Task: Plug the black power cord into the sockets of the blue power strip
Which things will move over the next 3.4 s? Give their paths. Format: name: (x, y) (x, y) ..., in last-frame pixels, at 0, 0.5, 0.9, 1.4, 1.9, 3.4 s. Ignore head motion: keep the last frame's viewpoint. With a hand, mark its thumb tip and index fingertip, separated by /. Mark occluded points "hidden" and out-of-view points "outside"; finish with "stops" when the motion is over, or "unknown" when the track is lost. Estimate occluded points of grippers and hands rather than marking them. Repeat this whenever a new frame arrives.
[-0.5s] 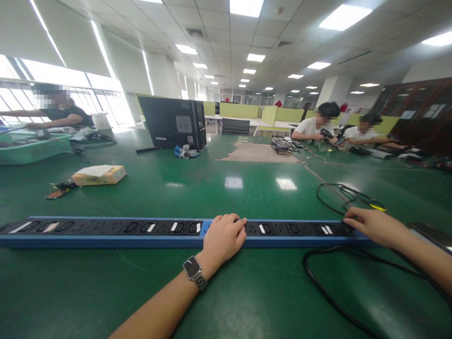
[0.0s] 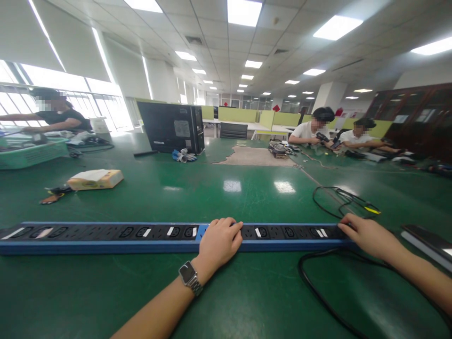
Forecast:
black power cord with plug: (335, 230) (325, 229) (317, 229) (308, 227) (305, 230) (248, 233)

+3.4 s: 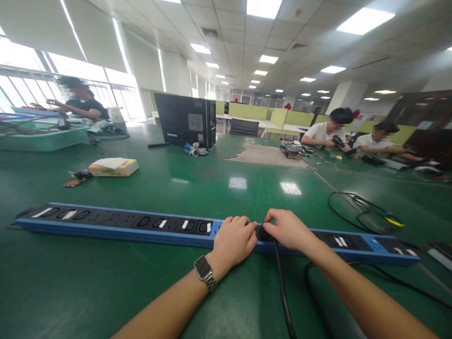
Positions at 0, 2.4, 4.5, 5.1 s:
left hand: (255, 232)/(258, 227) (305, 261)/(297, 276) (273, 240)/(271, 249) (274, 236)/(271, 245)
right hand: (267, 224)/(268, 227) (272, 226)/(270, 229) (285, 244)/(266, 244) (276, 230)/(270, 226)

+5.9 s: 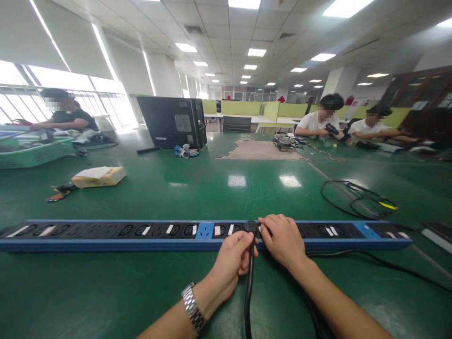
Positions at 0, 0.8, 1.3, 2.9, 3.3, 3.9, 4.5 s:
black power cord with plug: (251, 228) (202, 227) (204, 228) (153, 226) (148, 224) (141, 220) (204, 225)
left hand: (256, 231)/(257, 240) (198, 225)/(196, 244) (207, 227)/(202, 247) (151, 226)/(140, 250) unknown

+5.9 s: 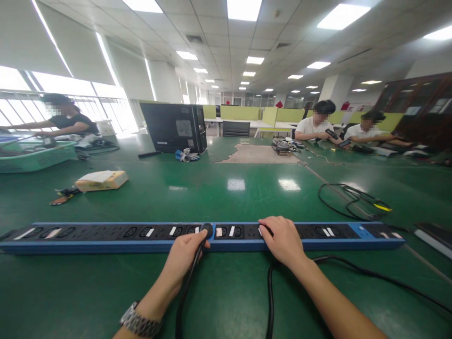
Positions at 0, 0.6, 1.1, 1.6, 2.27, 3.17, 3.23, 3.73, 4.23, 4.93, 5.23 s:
black power cord with plug: (207, 230) (226, 235) (260, 260) (371, 223) (363, 229) (368, 229) (367, 229) (366, 227) (365, 228) (352, 224) (353, 225)
left hand: (207, 228)/(207, 247) (222, 241)/(225, 254) (253, 305)/(260, 298) (206, 228)/(205, 219) stops
right hand: (262, 225)/(258, 223) (256, 231)/(255, 221) (255, 271)/(259, 258) (370, 223)/(370, 221) (361, 225)/(365, 227) (365, 226)/(369, 226) (364, 226)/(368, 227) (362, 223)/(366, 227) (362, 220)/(367, 225) (349, 217)/(355, 226) (348, 217)/(357, 225)

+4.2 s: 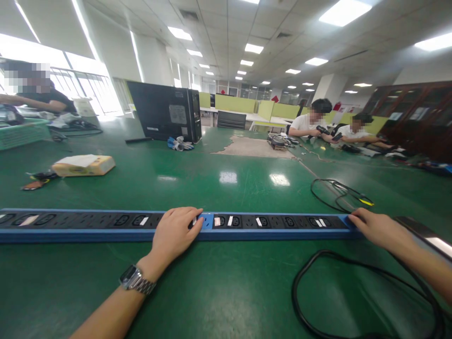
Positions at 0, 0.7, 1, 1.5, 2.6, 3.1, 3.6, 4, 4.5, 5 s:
black power cord with plug: (352, 221) (341, 217) (342, 218) (340, 219) (348, 198) (304, 218) (303, 220) (301, 221) (302, 221) (273, 217)
right hand: (351, 214)/(354, 219) (339, 211)/(344, 219) (338, 211)/(345, 218) (337, 213)/(343, 218) (344, 196)/(348, 201) (302, 209)/(309, 216) (302, 211)/(309, 217) (301, 215)/(307, 220) (301, 215)/(313, 222) (270, 205)/(285, 218)

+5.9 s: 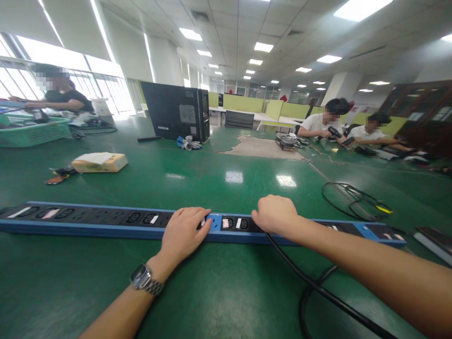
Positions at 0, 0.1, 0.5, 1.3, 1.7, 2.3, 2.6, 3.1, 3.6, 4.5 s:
black power cord with plug: (257, 223) (256, 223) (255, 224) (260, 226) (260, 222) (260, 221) (276, 192) (207, 209) (214, 219) (214, 221)
left hand: (211, 219)/(212, 213) (211, 220)/(212, 212) (210, 220)/(212, 212) (248, 231)/(250, 246) (267, 225)/(273, 241) (267, 226)/(271, 240) (284, 208)/(289, 223) (206, 213)/(205, 226) (209, 222)/(209, 238) (214, 226)/(217, 243)
right hand: (255, 211)/(263, 213) (253, 211)/(262, 213) (255, 210)/(263, 215) (262, 202)/(269, 215) (269, 214)/(272, 222) stops

